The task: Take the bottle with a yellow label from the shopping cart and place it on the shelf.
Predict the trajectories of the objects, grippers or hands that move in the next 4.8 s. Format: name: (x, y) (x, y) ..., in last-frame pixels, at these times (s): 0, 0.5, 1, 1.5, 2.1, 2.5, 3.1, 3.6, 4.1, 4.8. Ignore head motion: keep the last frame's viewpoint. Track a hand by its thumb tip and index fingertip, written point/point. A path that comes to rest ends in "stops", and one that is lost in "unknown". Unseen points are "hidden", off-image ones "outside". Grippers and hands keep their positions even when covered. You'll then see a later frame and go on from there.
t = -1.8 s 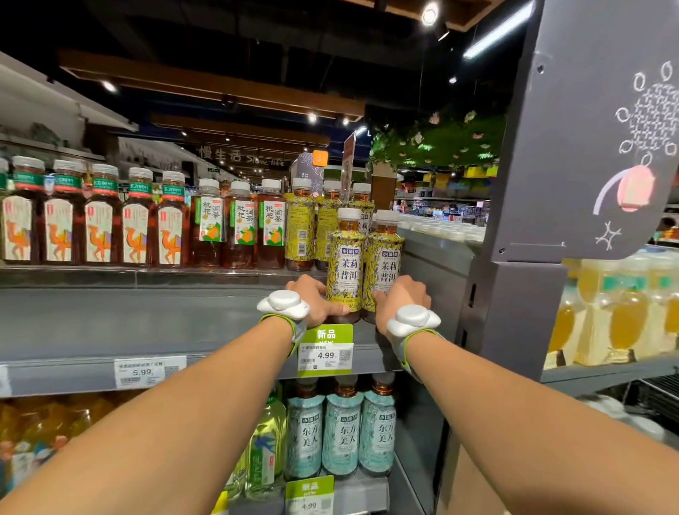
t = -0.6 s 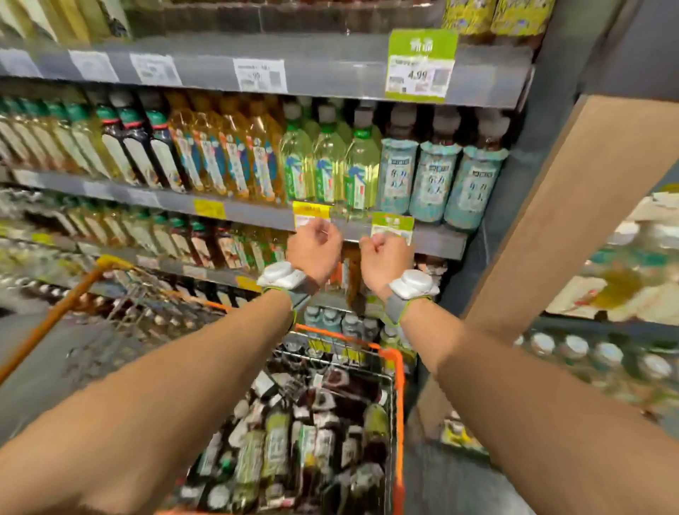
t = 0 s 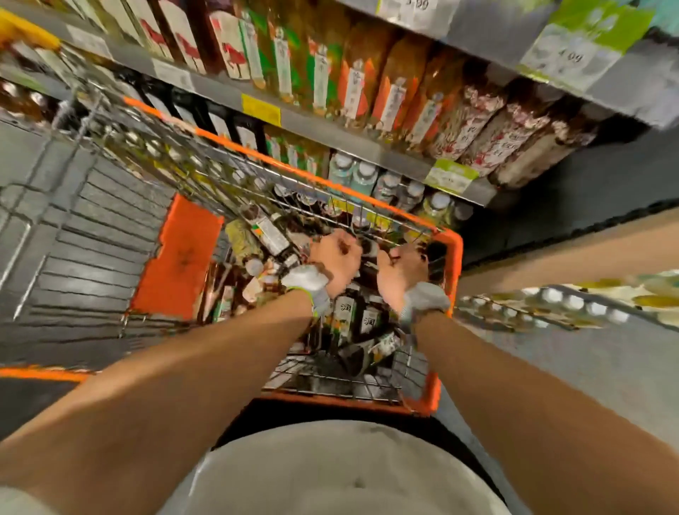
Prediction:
yellow-label jasmine tea bottle: (395, 294) (395, 294) (395, 294) (354, 298) (329, 308) (330, 312) (329, 313) (333, 311) (441, 231) hidden
yellow-label jasmine tea bottle: (295, 298) (295, 298) (295, 298) (295, 298) (295, 298) (297, 305) (298, 316) (296, 316) (362, 211) hidden
left hand: (352, 238)/(356, 247) (372, 297)/(379, 295) (380, 299)/(369, 297) (325, 302)/(329, 310) (290, 311)/(284, 305) (288, 295)/(296, 281) (313, 296)/(306, 282) (314, 315)/(297, 290) (389, 281)/(358, 205) unknown
right hand: (383, 249)/(392, 257) (391, 300)/(405, 298) (396, 303)/(395, 315) (354, 303)/(360, 319) (309, 308)/(341, 313) (308, 307)/(351, 304) (301, 307)/(345, 305) (307, 311)/(349, 308) (394, 274)/(451, 267) unknown

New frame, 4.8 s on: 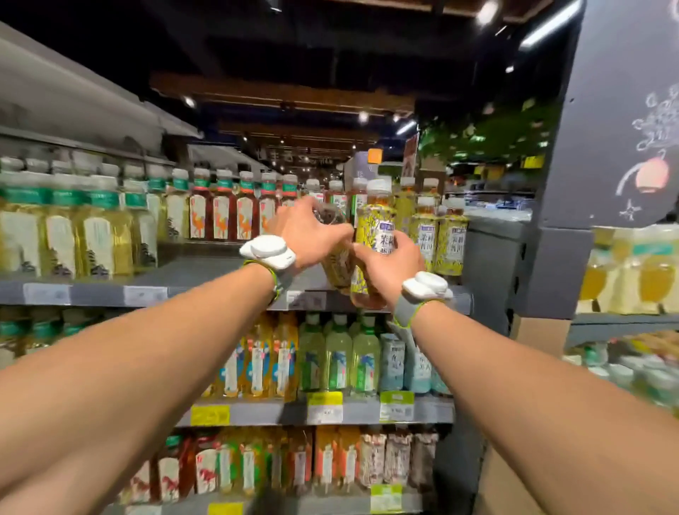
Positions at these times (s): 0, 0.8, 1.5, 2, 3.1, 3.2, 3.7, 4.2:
yellow-label jasmine tea bottle: (373, 242) (363, 235) (386, 234) (392, 230) stops
yellow-label jasmine tea bottle: (335, 250) (332, 247) (331, 251) (332, 228) (400, 233) (415, 233) (462, 234) (483, 233)
left hand: (353, 226)/(331, 215) (343, 247)/(317, 235) (343, 261)/(317, 265) (334, 242)/(314, 241) (351, 245)/(356, 253) (385, 244)/(390, 245) (442, 232)/(450, 250) (452, 232)/(452, 247)
right hand: (356, 237)/(383, 229) (344, 241)/(374, 231) (369, 247)/(403, 234) (361, 222)/(376, 242) (385, 255)/(412, 237) (395, 255)/(424, 235) (450, 257)/(475, 247) (466, 269)/(471, 255)

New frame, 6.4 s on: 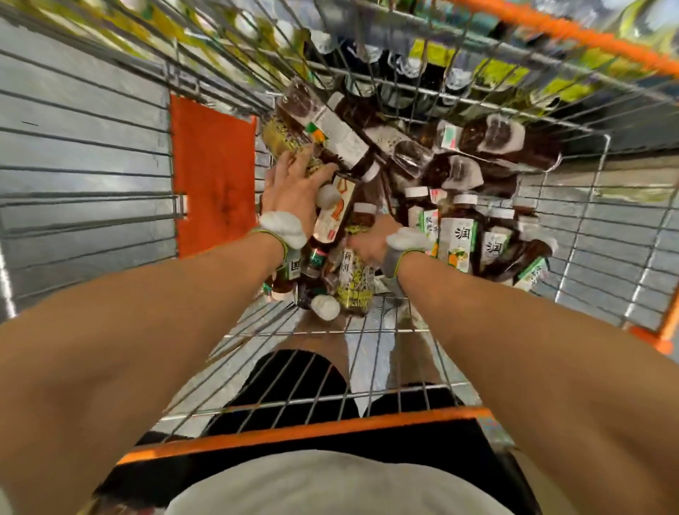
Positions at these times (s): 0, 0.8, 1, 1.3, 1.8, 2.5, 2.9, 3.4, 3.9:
yellow-label jasmine tea bottle: (294, 154) (581, 130) hidden hidden hidden hidden hidden hidden hidden
yellow-label jasmine tea bottle: (355, 265) (603, 164) outside hidden hidden hidden hidden hidden hidden
right hand: (351, 244)/(366, 237) outside unknown

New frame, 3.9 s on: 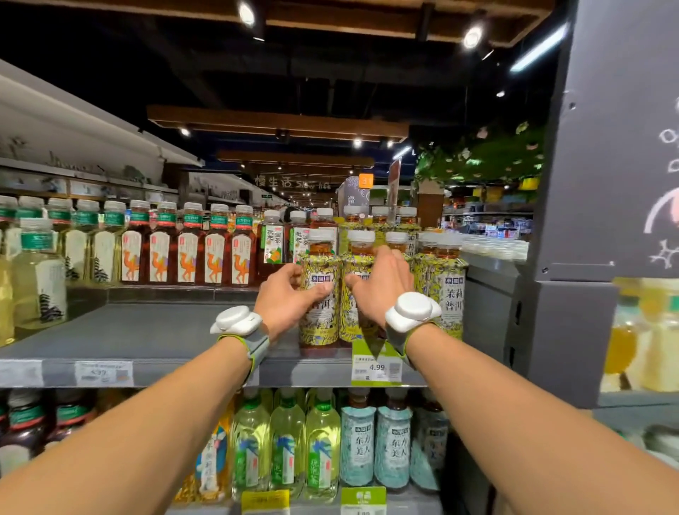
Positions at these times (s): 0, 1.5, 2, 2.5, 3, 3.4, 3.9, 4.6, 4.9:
yellow-label jasmine tea bottle: (319, 289) (367, 290) stops
yellow-label jasmine tea bottle: (359, 287) (408, 291) stops
left hand: (334, 282)/(301, 266) (337, 302)/(335, 305) (314, 457)/(318, 462) outside outside outside outside outside outside
right hand: (348, 273)/(374, 252) (392, 320)/(402, 320) (338, 471)/(339, 481) outside outside outside outside outside outside

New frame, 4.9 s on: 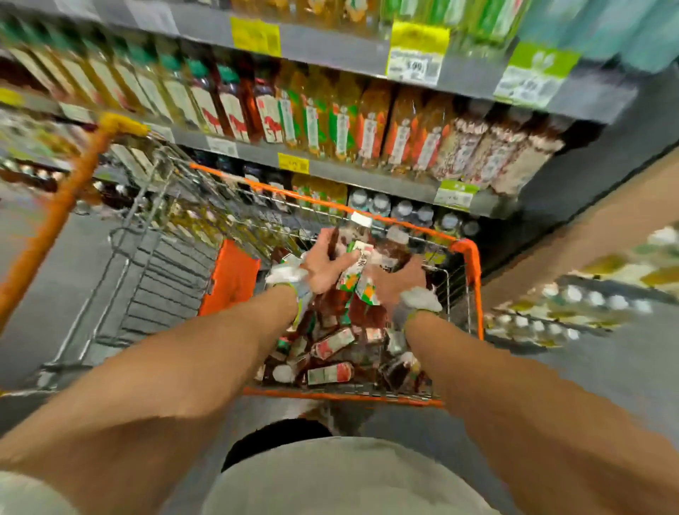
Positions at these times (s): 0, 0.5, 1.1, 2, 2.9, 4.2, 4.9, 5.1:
orange-fruit-label dark tea bottle: (346, 265) (337, 23) hidden outside outside outside outside outside
orange-fruit-label dark tea bottle: (380, 276) (428, 52) hidden outside outside outside hidden hidden
left hand: (357, 256)/(344, 240) outside unknown
right hand: (365, 260)/(409, 256) outside unknown

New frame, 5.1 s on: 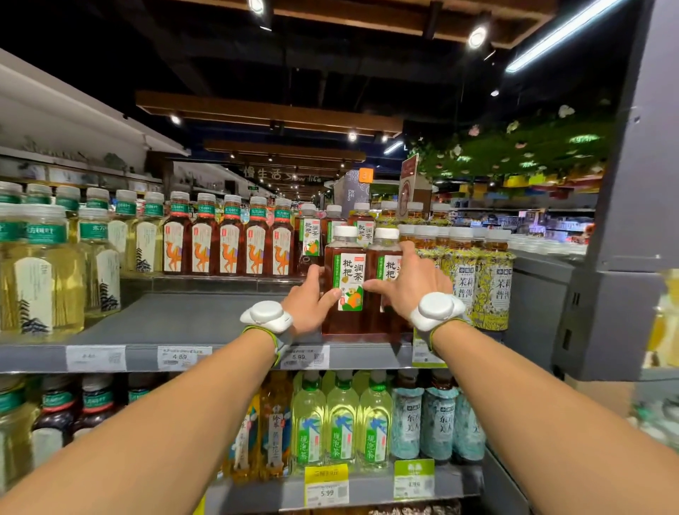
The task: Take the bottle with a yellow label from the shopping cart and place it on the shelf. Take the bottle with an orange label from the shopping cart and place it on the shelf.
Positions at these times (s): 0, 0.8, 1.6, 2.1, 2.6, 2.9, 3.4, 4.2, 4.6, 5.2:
orange-fruit-label dark tea bottle: hidden hidden outside outside outside outside outside outside outside (197, 379)
orange-fruit-label dark tea bottle: hidden hidden outside outside outside outside outside outside outside (266, 370)
left hand: (340, 289)/(325, 272) (313, 364)/(311, 357) outside unknown
right hand: (362, 280)/(404, 247) (339, 381)/(360, 386) outside outside outside outside outside outside outside (227, 366)/(291, 304)

